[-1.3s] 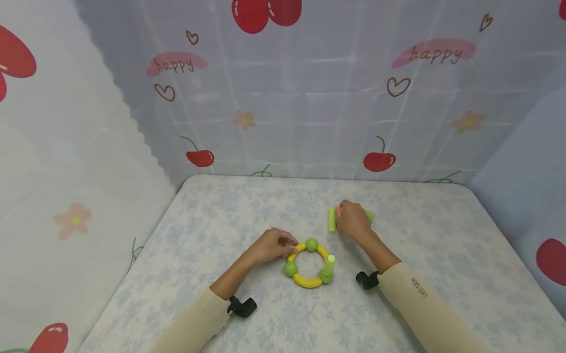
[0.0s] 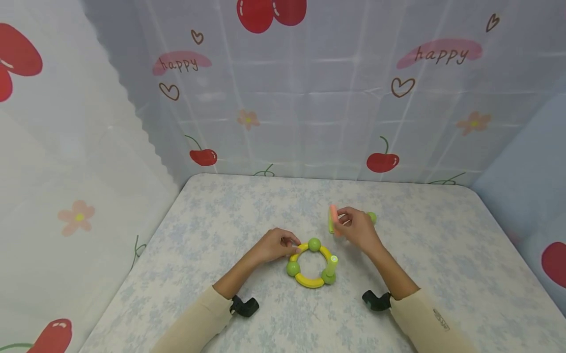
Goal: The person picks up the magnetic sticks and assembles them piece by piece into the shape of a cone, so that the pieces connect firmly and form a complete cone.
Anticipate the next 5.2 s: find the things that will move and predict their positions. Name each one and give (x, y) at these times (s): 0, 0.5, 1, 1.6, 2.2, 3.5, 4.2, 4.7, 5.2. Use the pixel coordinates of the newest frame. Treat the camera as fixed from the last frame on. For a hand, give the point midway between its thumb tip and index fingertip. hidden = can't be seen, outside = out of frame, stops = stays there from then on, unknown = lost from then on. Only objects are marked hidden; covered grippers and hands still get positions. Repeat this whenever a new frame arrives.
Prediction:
pink magnetic stick: (335, 220) (328, 224) (320, 228) (317, 231) (316, 232) (335, 257) (335, 271) stops
light green magnetic stick: (332, 266) (332, 266) (332, 266) (332, 266) (331, 266) (298, 269) (293, 265) stops
right hand: (337, 219) (330, 224) (322, 229) (318, 232) (320, 240) (340, 266) (342, 271) (337, 223) (336, 223)

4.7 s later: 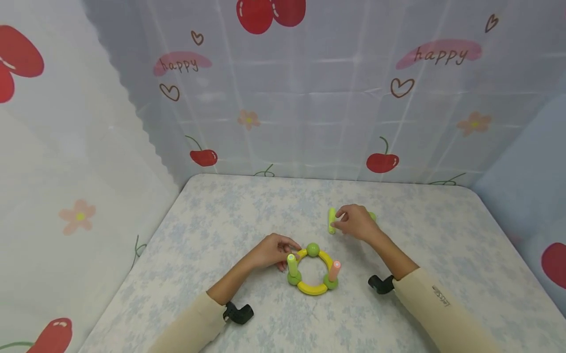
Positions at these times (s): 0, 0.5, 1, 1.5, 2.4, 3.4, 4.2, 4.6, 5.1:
light green magnetic stick: (332, 221) (332, 220) (329, 223) (329, 225) (323, 229) (314, 239) stops
right hand: (337, 223) (335, 223) (334, 226) (332, 229) (326, 234) (315, 242) (363, 212) (372, 218) (365, 223)

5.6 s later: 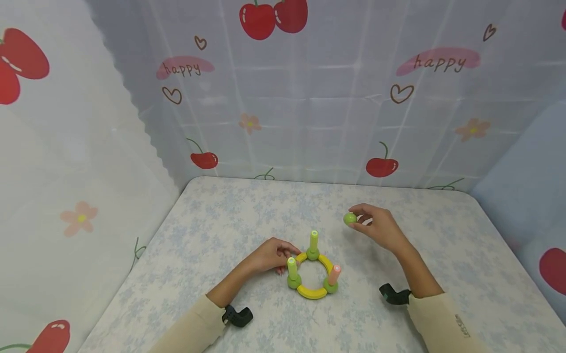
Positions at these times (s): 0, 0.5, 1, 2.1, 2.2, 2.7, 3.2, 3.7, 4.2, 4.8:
light green magnetic stick: (293, 268) (293, 268) (293, 268) (293, 268) (293, 268) (299, 263) (300, 263) (300, 263) (298, 258) (298, 254)
green magnetic ball: (350, 219) (335, 218) (321, 225) (317, 230) (316, 229) (315, 232) (310, 241) (308, 244) (308, 238) (308, 238)
right hand: (352, 219) (338, 219) (326, 225) (319, 230) (319, 230) (319, 233) (315, 242) (314, 244) (330, 243) (329, 265)

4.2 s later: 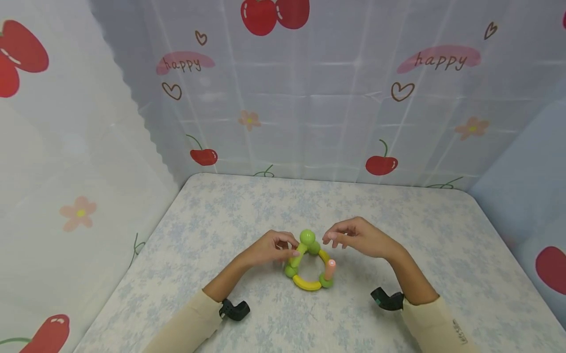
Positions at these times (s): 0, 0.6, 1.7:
pink magnetic stick: (330, 270) (325, 268) (319, 258)
right hand: (329, 240) (328, 262) (322, 264)

